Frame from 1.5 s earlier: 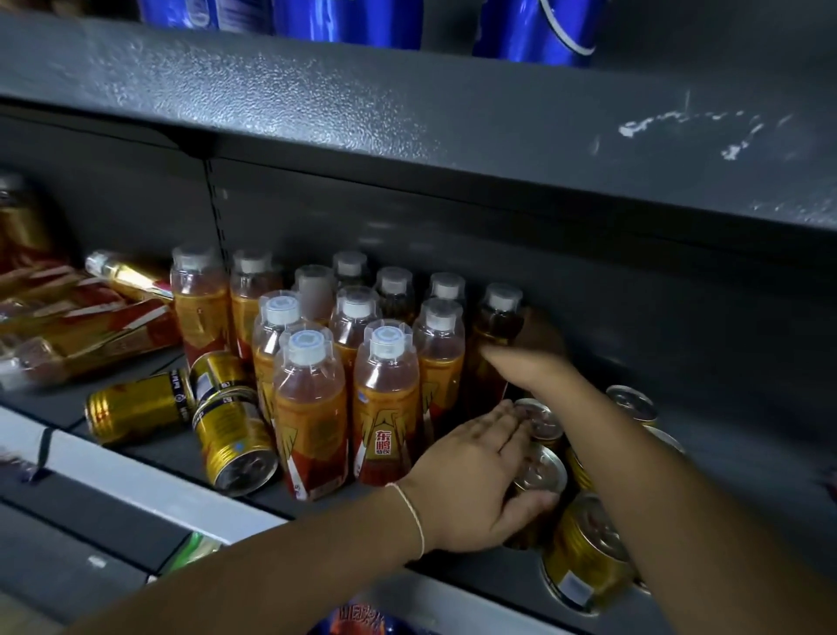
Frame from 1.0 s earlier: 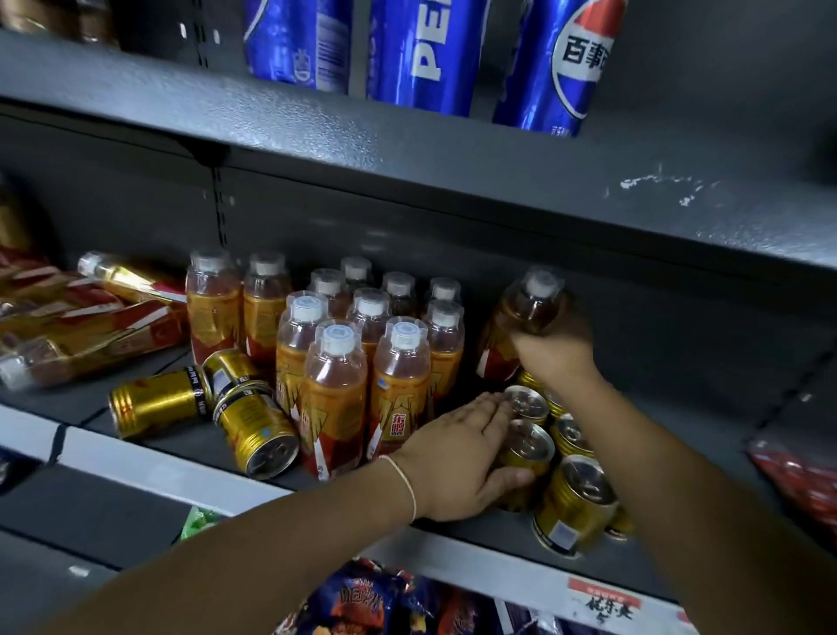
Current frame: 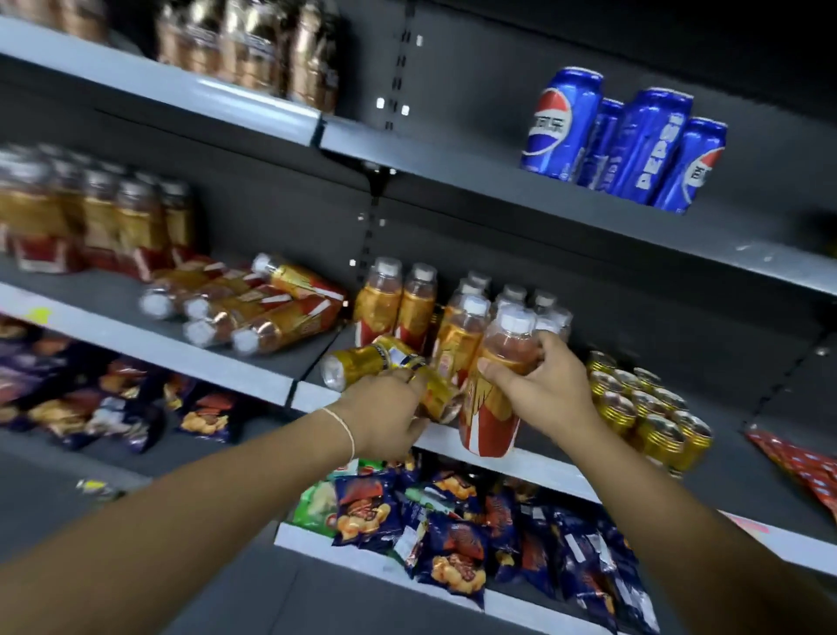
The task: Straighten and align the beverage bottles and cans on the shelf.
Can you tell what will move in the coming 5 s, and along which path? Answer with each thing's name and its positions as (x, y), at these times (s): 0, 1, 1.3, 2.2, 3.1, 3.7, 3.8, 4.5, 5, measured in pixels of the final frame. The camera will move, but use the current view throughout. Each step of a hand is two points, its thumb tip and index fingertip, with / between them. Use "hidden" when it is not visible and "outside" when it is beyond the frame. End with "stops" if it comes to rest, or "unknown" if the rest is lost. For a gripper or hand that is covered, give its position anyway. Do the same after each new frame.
orange drink bottle with clear cap: (497, 386) (126, 329) (93, 277) (88, 233) (67, 235) (80, 221) stops
left hand: (427, 416)/(426, 371) (48, 371)/(34, 338) (25, 316)/(9, 297) (26, 263)/(17, 236) outside outside outside/(1, 190) outside outside
right hand: (480, 359)/(511, 349) (81, 306)/(120, 285) (50, 253)/(92, 237) (54, 219)/(93, 209) outside/(22, 145) outside/(20, 157) outside/(22, 159) outside/(21, 160) outside/(32, 165)

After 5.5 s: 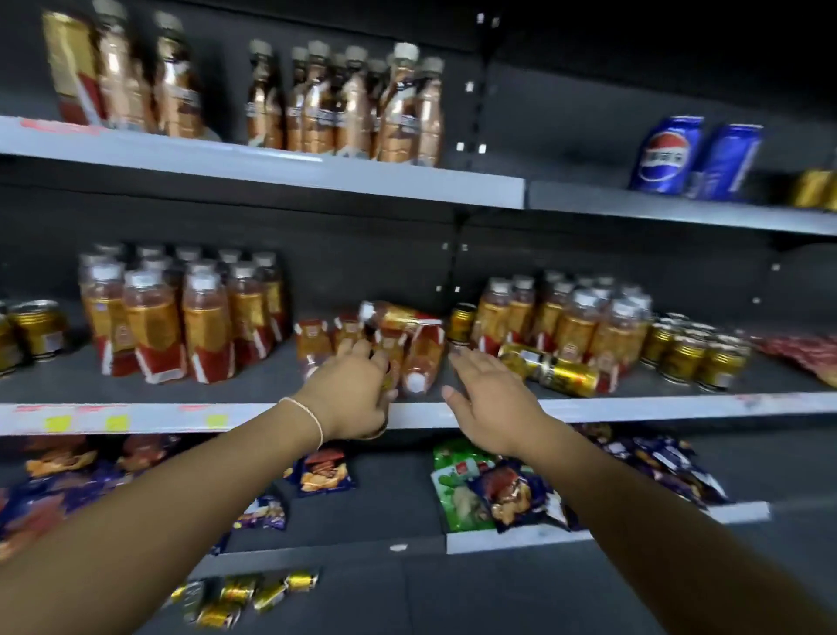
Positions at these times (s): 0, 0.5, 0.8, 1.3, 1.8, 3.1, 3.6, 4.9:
short gold can: hidden (611, 454) (697, 469) (715, 398) (696, 363) (660, 338) (654, 335) (654, 326)
left hand: (389, 391)/(380, 366) (627, 450)/(609, 407) (717, 474)/(695, 434) (736, 405)/(717, 378) (706, 374)/(690, 354) (659, 374)/(656, 348) (675, 374)/(658, 367) (676, 368)/(651, 352)
right hand: (446, 384)/(452, 346) (716, 469)/(722, 430) (819, 502)/(822, 467) (799, 426)/(802, 403) (735, 359)/(735, 339) (651, 329)/(634, 320) (644, 336)/(638, 333) (641, 288)/(632, 285)

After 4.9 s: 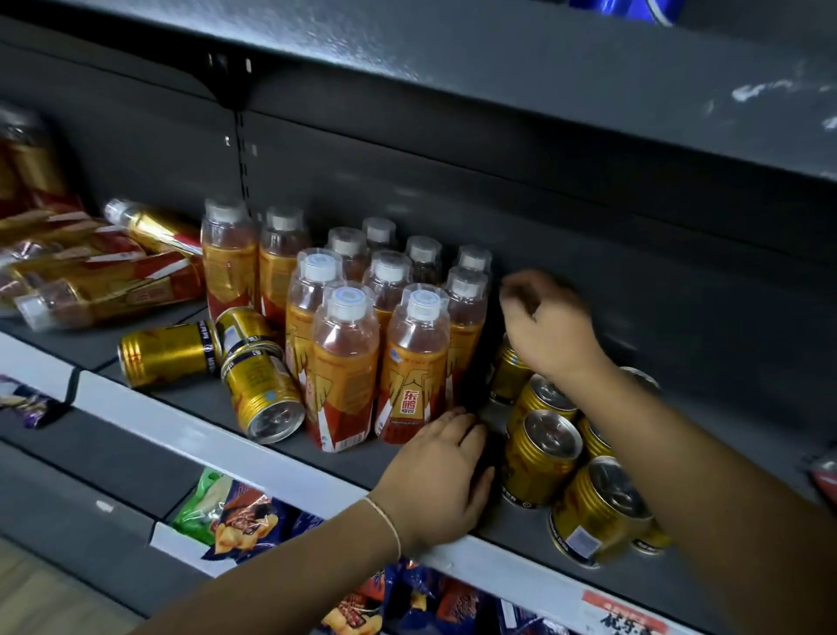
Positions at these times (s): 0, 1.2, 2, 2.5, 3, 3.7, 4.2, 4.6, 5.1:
orange drink bottle with clear cap: (412, 367) (437, 389) (8, 399) outside outside outside outside outside outside
left hand: (492, 466)/(487, 417) (291, 501)/(320, 435) outside outside outside outside outside outside outside
right hand: (504, 289)/(504, 281) (366, 394)/(434, 348) outside outside outside outside outside outside outside

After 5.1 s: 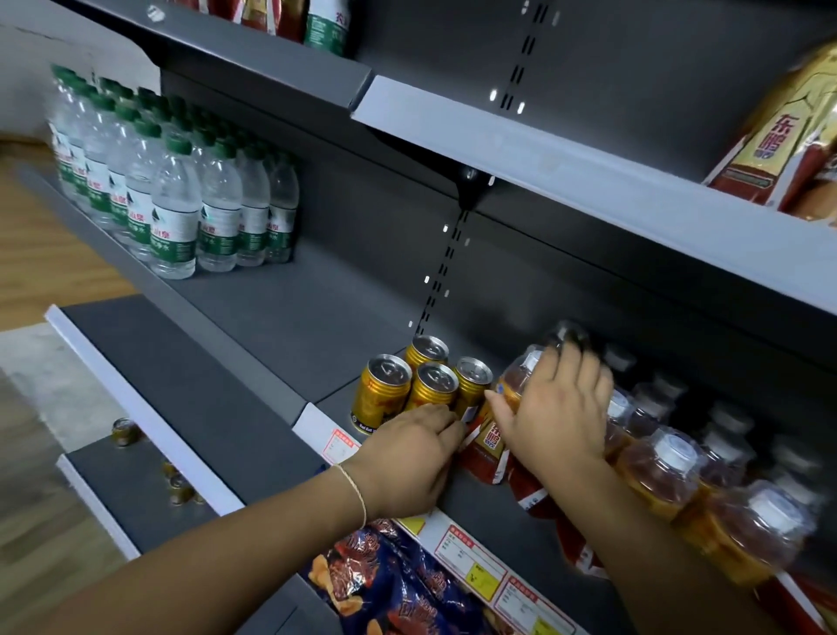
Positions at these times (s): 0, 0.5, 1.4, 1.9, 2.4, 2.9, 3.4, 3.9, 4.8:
orange drink bottle with clear cap: (502, 416) (518, 407) stops
short gold can: (382, 393) (391, 387) (389, 383) (483, 477) outside hidden hidden hidden hidden
left hand: (453, 455)/(466, 416) (398, 388)/(396, 348) (403, 396)/(384, 346) (503, 509)/(482, 430) outside unknown
right hand: (496, 397)/(561, 363) (461, 402)/(472, 349) (426, 435)/(428, 360) (573, 589)/(566, 518) outside unknown

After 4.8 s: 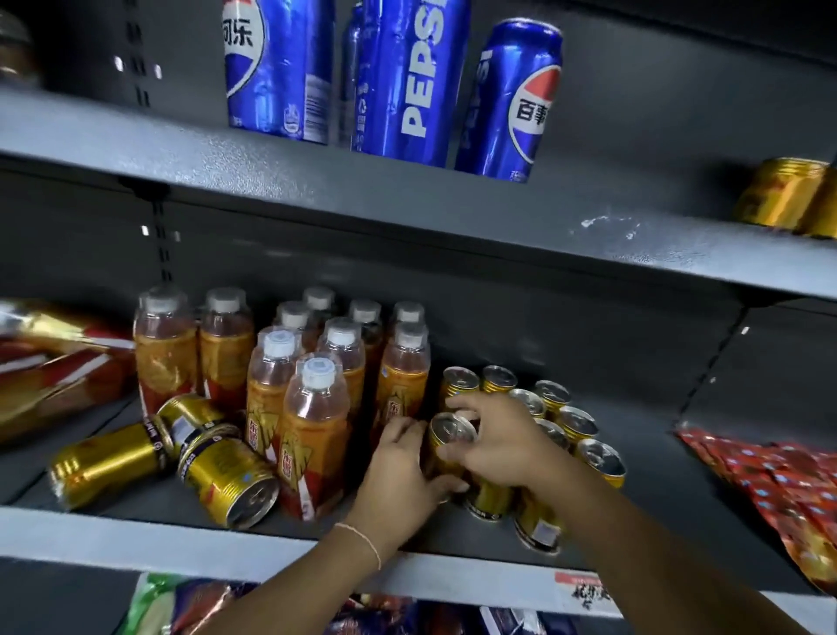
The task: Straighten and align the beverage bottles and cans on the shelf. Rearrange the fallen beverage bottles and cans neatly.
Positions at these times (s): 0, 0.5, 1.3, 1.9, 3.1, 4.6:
short gold can: (450, 445) (442, 419) (443, 425) (466, 392) hidden hidden
orange drink bottle with clear cap: (402, 380) (402, 380) (402, 380) (395, 386) outside outside
left hand: (466, 485)/(431, 425) (430, 488)/(422, 459) (421, 478)/(407, 449) (425, 484)/(419, 457) outside outside
right hand: (435, 451)/(442, 396) (431, 413)/(443, 373) (410, 400)/(419, 369) (375, 405)/(413, 366) outside outside

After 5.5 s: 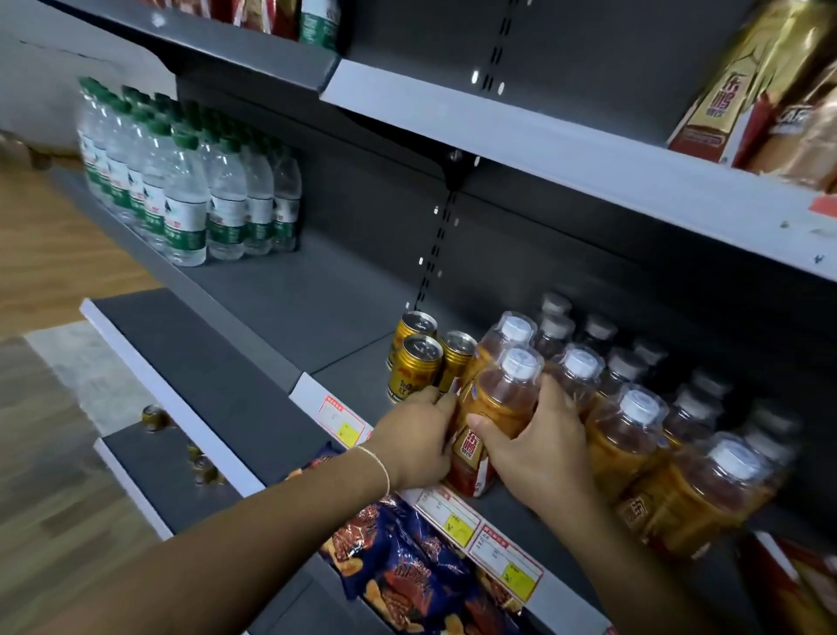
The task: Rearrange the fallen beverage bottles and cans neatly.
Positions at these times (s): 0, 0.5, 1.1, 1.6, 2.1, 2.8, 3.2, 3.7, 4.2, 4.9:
short gold can: (416, 368) (418, 354) (433, 368) (432, 374) (420, 397) outside outside hidden hidden hidden
left hand: (448, 440)/(456, 400) (448, 389)/(458, 359) (445, 361)/(420, 327) (441, 381)/(422, 344) (436, 422)/(408, 371) outside unknown
right hand: (470, 417)/(523, 374) (470, 391)/(513, 333) (476, 367)/(498, 337) (479, 368)/(501, 344) (496, 407)/(522, 349) outside unknown

